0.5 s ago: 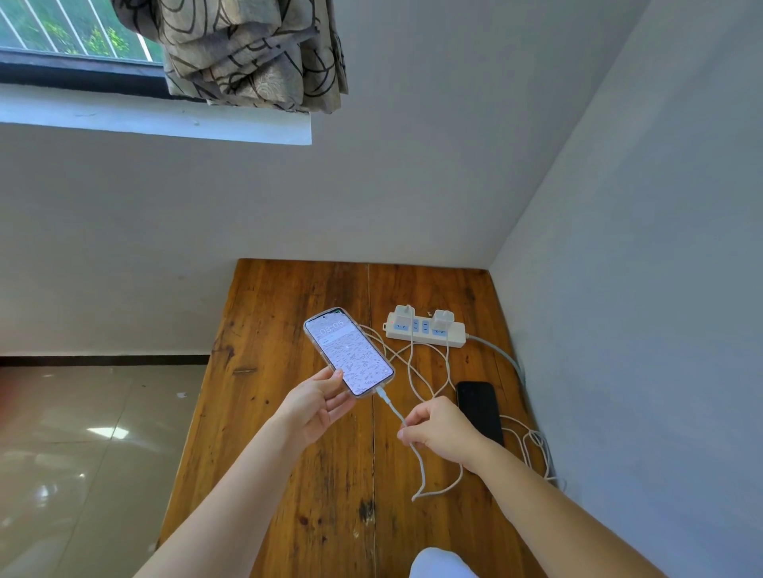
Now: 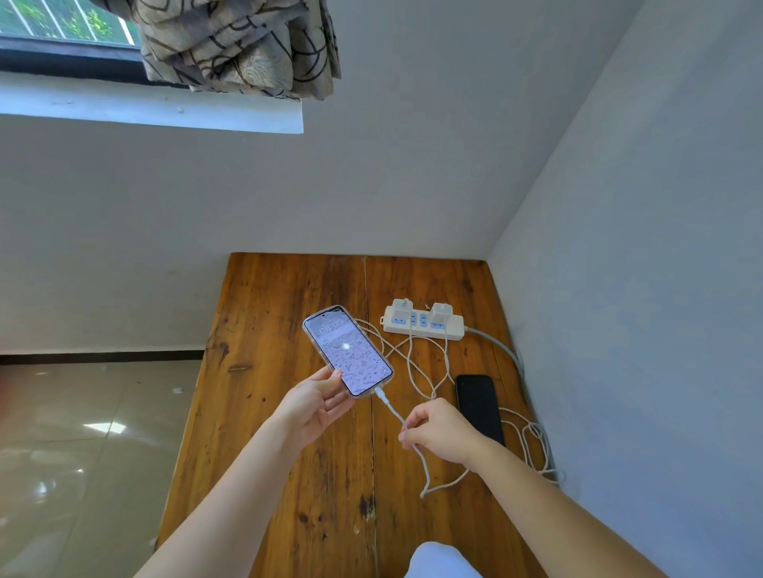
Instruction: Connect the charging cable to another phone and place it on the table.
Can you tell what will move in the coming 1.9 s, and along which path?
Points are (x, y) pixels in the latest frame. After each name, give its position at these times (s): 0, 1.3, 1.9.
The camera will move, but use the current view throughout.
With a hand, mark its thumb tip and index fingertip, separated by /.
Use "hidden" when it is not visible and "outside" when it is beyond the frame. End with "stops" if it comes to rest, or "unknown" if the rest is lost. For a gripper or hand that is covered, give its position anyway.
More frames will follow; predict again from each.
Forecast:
phone with lit purple screen: (347, 349) (332, 404) (334, 404)
white charging cable: (448, 485) (479, 436) (477, 437)
left hand: (343, 378)/(345, 364) (333, 426)/(322, 424) (327, 446)/(315, 425)
right hand: (399, 436)/(398, 438) (419, 470)/(413, 465) (414, 453)/(416, 457)

